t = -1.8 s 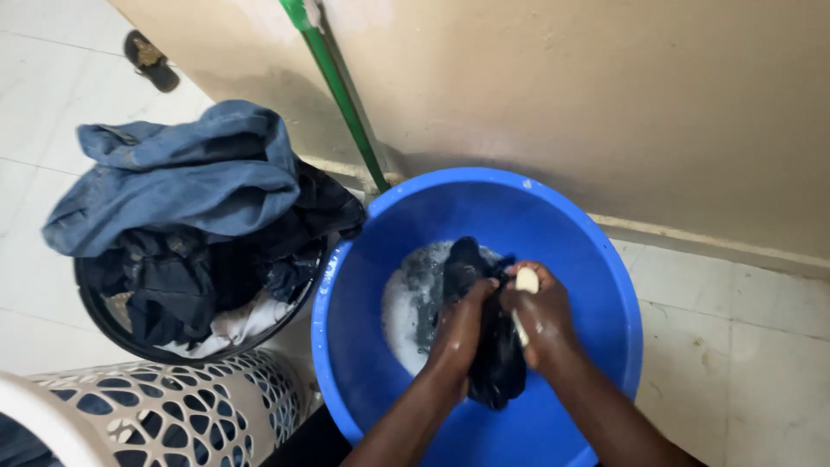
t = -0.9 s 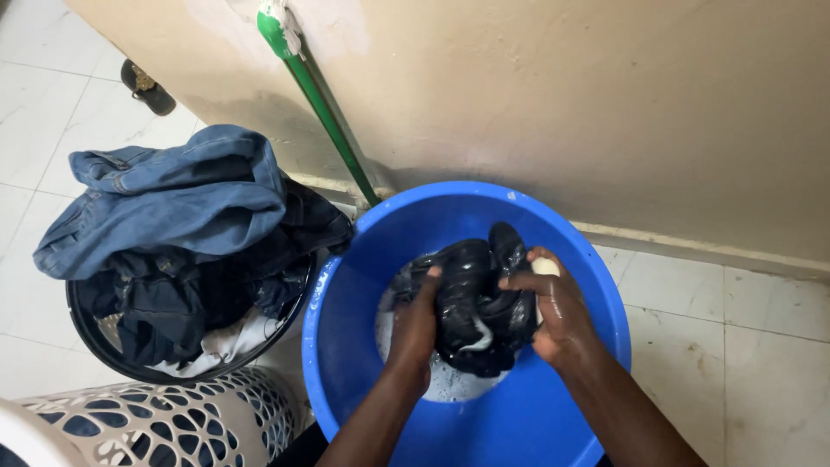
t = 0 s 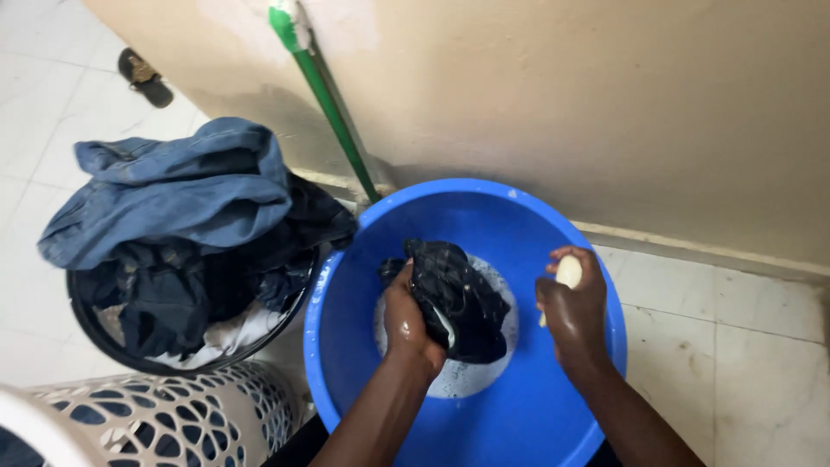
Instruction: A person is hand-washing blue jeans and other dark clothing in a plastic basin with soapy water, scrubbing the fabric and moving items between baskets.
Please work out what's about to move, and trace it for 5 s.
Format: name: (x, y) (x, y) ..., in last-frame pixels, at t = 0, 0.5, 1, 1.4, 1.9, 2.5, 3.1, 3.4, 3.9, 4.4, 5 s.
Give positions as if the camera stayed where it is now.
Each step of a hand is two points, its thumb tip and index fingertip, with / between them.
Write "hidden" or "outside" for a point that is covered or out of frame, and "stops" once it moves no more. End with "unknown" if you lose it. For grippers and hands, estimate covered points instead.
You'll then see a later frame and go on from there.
wet dark garment: (456, 301) (459, 277) (440, 293) (451, 291) (451, 309) (435, 286) (445, 272) (434, 265) (422, 291) (413, 299) (360, 308)
cream bar of soap: (565, 276) (499, 315) (499, 315) (479, 355) (503, 297) (480, 306) (476, 301) (473, 297) (483, 296) (465, 285) (276, 283)
left hand: (430, 254)/(449, 263) (397, 256)/(424, 237) (413, 276)/(442, 268) (449, 272)/(475, 269) (428, 268)/(447, 276) (448, 261)/(460, 272) (481, 257)/(477, 277) (448, 255)/(463, 263) (383, 246)/(409, 255) (405, 276)/(407, 278) (398, 285)/(410, 290)
right hand: (520, 282)/(523, 257) (491, 302)/(481, 299) (483, 291)/(482, 298) (472, 285)/(468, 290) (480, 297)/(484, 279) (474, 277)/(480, 300) (446, 276)/(468, 287) (427, 283)/(457, 276) (456, 258)/(473, 258) (428, 269)/(442, 274) (315, 298)/(303, 258)

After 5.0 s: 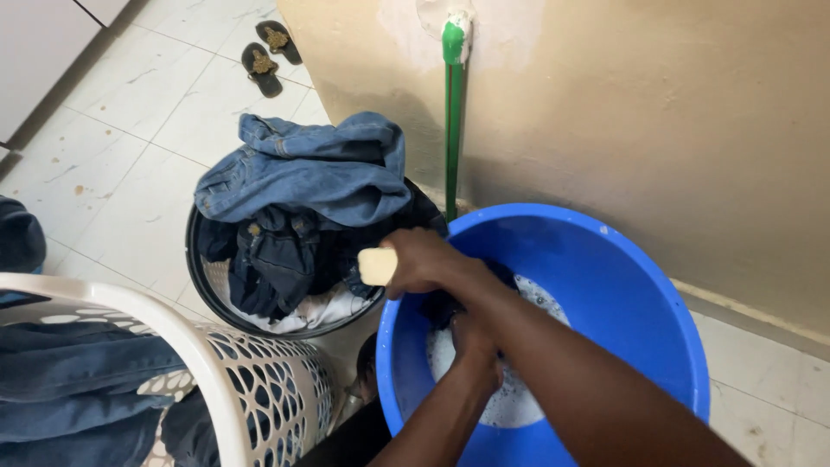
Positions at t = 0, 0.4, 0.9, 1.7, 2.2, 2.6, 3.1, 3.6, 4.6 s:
wet dark garment: (444, 306) (501, 318) (572, 308) (588, 282) (591, 271) (600, 290) (584, 274) (584, 281) (569, 296)
left hand: (488, 292)/(492, 300) (501, 276)/(502, 284) (585, 274)/(557, 304) (597, 283)/(608, 268) (580, 248)/(576, 304) (597, 262)/(562, 308) (527, 208)/(505, 265) (569, 220)/(572, 278) (569, 215)/(568, 241)
right hand: (407, 288)/(398, 249) (477, 265)/(461, 244) (607, 271)/(602, 281) (598, 292)/(609, 254) (595, 294)/(593, 260) (622, 263)/(620, 306) (687, 257)/(677, 256) (602, 309)/(628, 251) (582, 324)/(570, 309)

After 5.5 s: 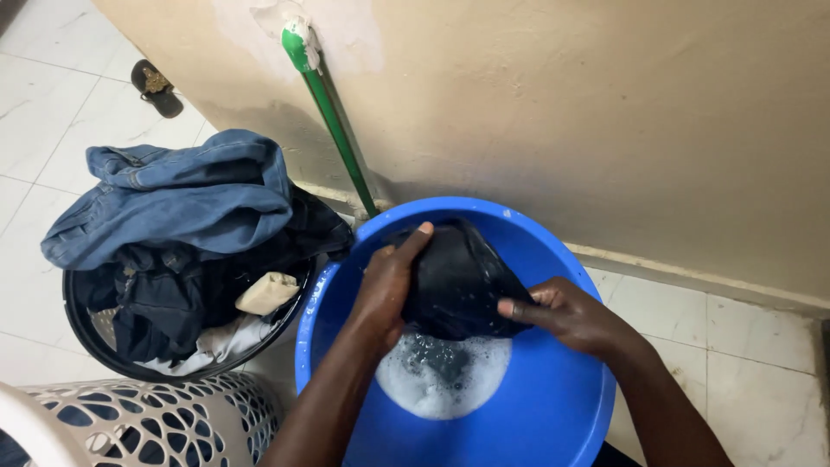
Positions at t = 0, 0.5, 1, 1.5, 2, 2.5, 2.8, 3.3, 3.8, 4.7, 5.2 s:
wet dark garment: (460, 285) (500, 298) (446, 321) (474, 334) (467, 283) (505, 309) (491, 316) (460, 310) (464, 325) (469, 314) (464, 326)
left hand: (437, 222)/(435, 254) (510, 258)/(495, 259) (509, 367)/(503, 357) (475, 302)/(479, 313) (515, 322)/(491, 299) (466, 307)/(469, 324) (469, 263)/(458, 248) (484, 271)/(479, 291) (463, 278)/(475, 292) (441, 316)/(443, 301) (471, 308)/(474, 317)
right hand: (508, 309)/(504, 323) (550, 236)/(523, 254) (472, 311)/(482, 283) (482, 318)/(469, 302) (539, 245)/(506, 274) (536, 307)/(517, 285) (530, 312)/(526, 305) (467, 308)/(475, 248) (510, 287)/(487, 295) (437, 325)/(431, 338) (469, 294)/(465, 283)

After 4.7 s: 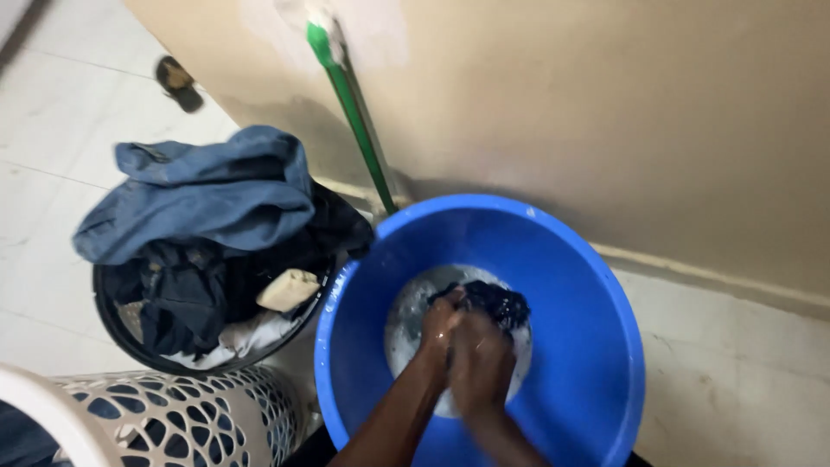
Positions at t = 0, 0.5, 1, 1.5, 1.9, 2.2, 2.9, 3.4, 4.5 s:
wet dark garment: (490, 306) (483, 317) (467, 300) (465, 305) (477, 293) (473, 288) (462, 346) (477, 289) (507, 341)
left hand: (461, 307)/(462, 292) (491, 300)/(493, 308) (455, 305)/(458, 306) (505, 314)/(501, 322) (476, 289)/(483, 296) (492, 324)/(483, 311) (528, 422)/(551, 370) (479, 276)/(478, 289) (506, 295)/(515, 327)
right hand: (457, 317)/(451, 330) (489, 285)/(485, 274) (502, 287)/(499, 309) (490, 302)/(495, 305) (434, 355)/(446, 377) (498, 283)/(517, 326) (510, 332)/(509, 309) (423, 336)/(438, 347) (523, 242)/(546, 287)

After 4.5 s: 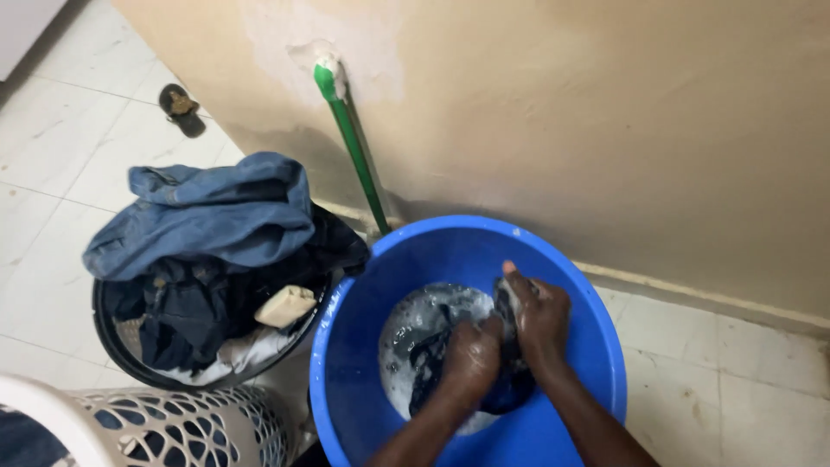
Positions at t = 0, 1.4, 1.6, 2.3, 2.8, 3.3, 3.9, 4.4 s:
wet dark garment: (495, 357) (476, 317) (472, 341) (469, 329) (477, 301) (429, 315) (438, 334) (473, 321)
left hand: (494, 314)/(503, 344) (459, 251)/(472, 258) (458, 267)/(447, 277) (468, 296)/(487, 321) (447, 303)/(444, 299) (474, 319)/(480, 329) (490, 330)/(498, 333) (498, 272)/(489, 318)
right hand: (509, 264)/(530, 305) (514, 328)/(517, 334) (505, 302)/(495, 306) (500, 333)/(499, 294) (545, 293)/(540, 280) (459, 319)/(475, 355) (493, 300)/(517, 326) (490, 323)/(484, 291)

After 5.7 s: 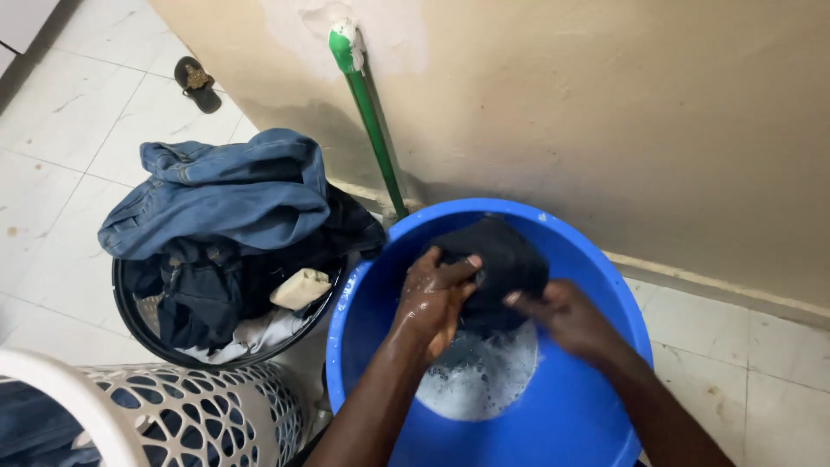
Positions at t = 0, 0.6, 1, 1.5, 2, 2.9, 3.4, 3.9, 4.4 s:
wet dark garment: (493, 272) (443, 313) (455, 317) (474, 294) (504, 286) (443, 316) (450, 313) (516, 309) (511, 271)
left hand: (486, 258)/(452, 242) (484, 329)/(485, 340) (484, 318)/(497, 318) (429, 265)/(411, 250) (482, 269)/(445, 241) (487, 316)/(505, 322) (485, 316)/(506, 316) (488, 273)/(485, 273) (455, 251)/(452, 232)
right hand: (518, 297)/(509, 296) (480, 301)/(485, 324) (488, 295)/(492, 321) (530, 323)/(529, 315) (580, 256)/(574, 238) (486, 315)/(484, 336) (502, 299)/(510, 329) (574, 308)/(570, 274) (613, 271)/(614, 239)

